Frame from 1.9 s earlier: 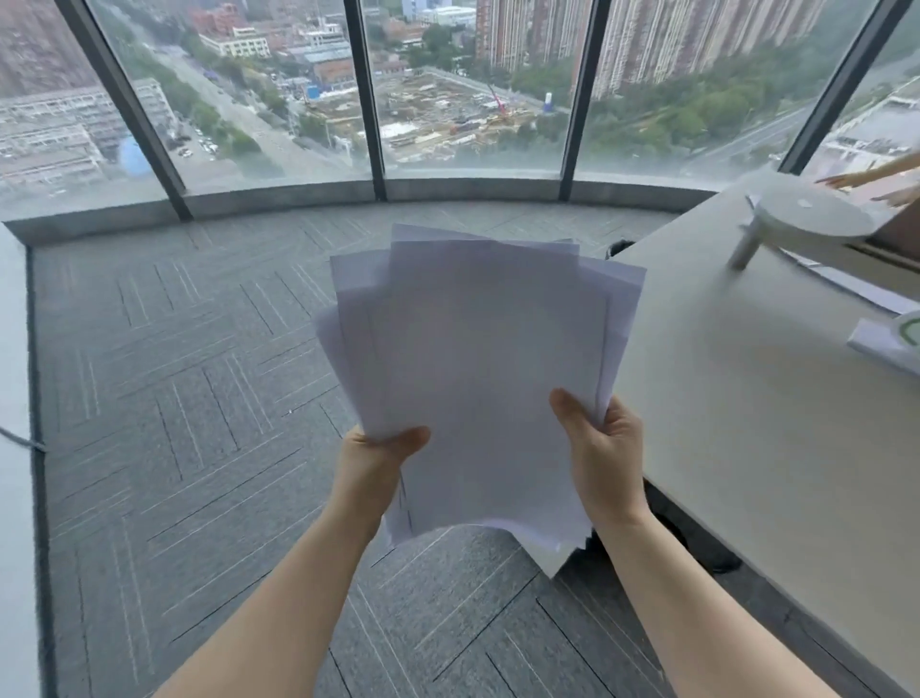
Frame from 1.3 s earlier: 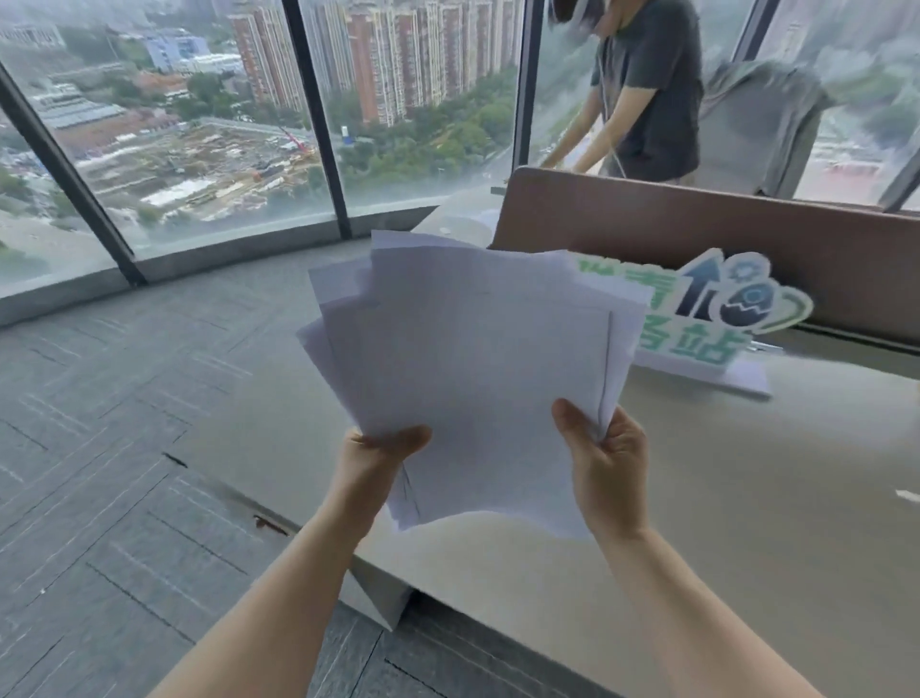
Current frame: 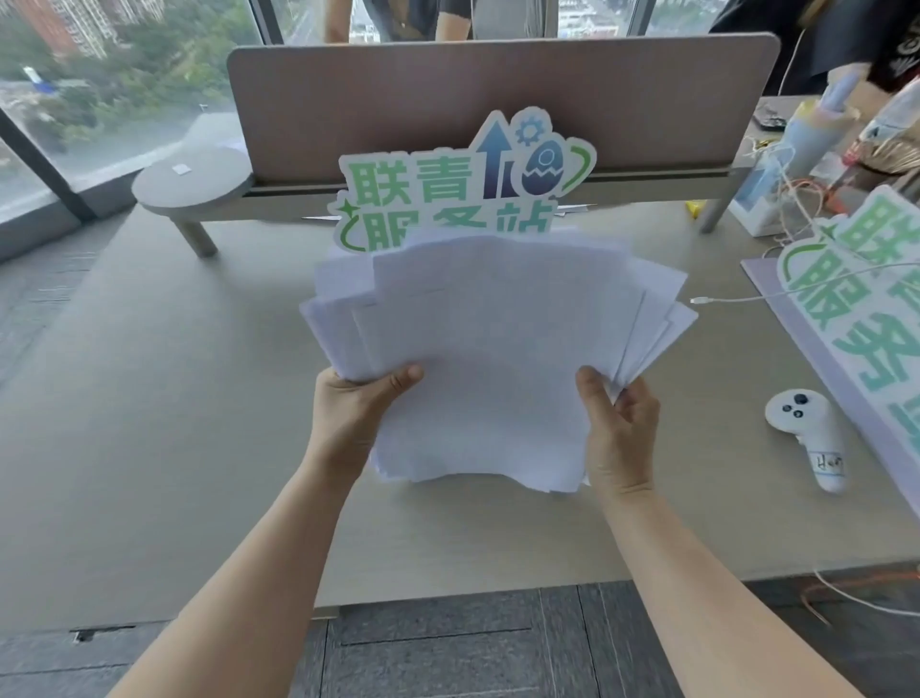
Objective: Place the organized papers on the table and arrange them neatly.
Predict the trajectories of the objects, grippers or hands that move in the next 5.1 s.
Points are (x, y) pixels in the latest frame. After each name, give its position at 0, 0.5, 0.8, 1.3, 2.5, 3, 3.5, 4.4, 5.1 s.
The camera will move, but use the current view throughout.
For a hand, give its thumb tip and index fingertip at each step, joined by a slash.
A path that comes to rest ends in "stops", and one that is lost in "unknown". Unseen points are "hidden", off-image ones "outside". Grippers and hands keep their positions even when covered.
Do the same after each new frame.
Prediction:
stack of white papers: (492, 360) (508, 357) (507, 372) (500, 355) (480, 336) (471, 407) (467, 408) (471, 420) (470, 411)
left hand: (422, 375)/(414, 360) (440, 385)/(430, 366) (441, 395)/(408, 359) (444, 394)/(427, 365) (395, 359)/(392, 363) (438, 369)/(436, 375) (356, 387)/(305, 318) (380, 423)/(358, 378) (352, 377)/(348, 348)
right hand: (580, 370)/(575, 369) (583, 398)/(572, 398) (592, 396)/(593, 360) (581, 389)/(576, 362) (590, 346)/(673, 276) (562, 406)/(561, 403) (569, 406)/(565, 390) (586, 388)/(605, 352) (610, 346)/(590, 353)

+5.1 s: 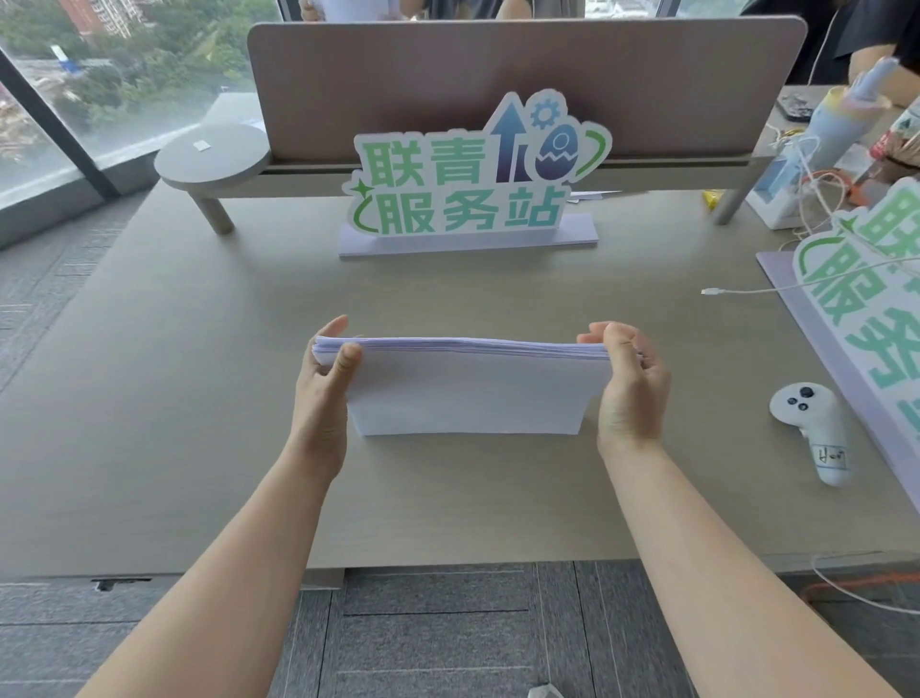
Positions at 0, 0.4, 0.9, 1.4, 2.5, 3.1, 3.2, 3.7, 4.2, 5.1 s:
stack of white papers: (471, 386) (470, 385) (470, 370) (474, 366) (433, 386) (416, 387) (418, 386) (431, 354) (369, 342) (342, 333)
left hand: (359, 347)/(357, 321) (355, 330)/(352, 326) (356, 328)/(361, 322) (377, 374)/(369, 349) (355, 431)/(354, 407) (332, 416)/(348, 407) (334, 418)/(347, 409) (374, 398)/(376, 387) (311, 377)/(318, 375) (267, 359)/(259, 365)
right hand: (612, 328)/(592, 334) (613, 326)/(594, 327) (546, 386)/(581, 337) (569, 375)/(574, 360) (535, 380)/(545, 383) (495, 334)/(490, 326) (501, 318)/(498, 306) (503, 342)/(491, 344) (434, 325)/(433, 333) (410, 315)/(405, 321)

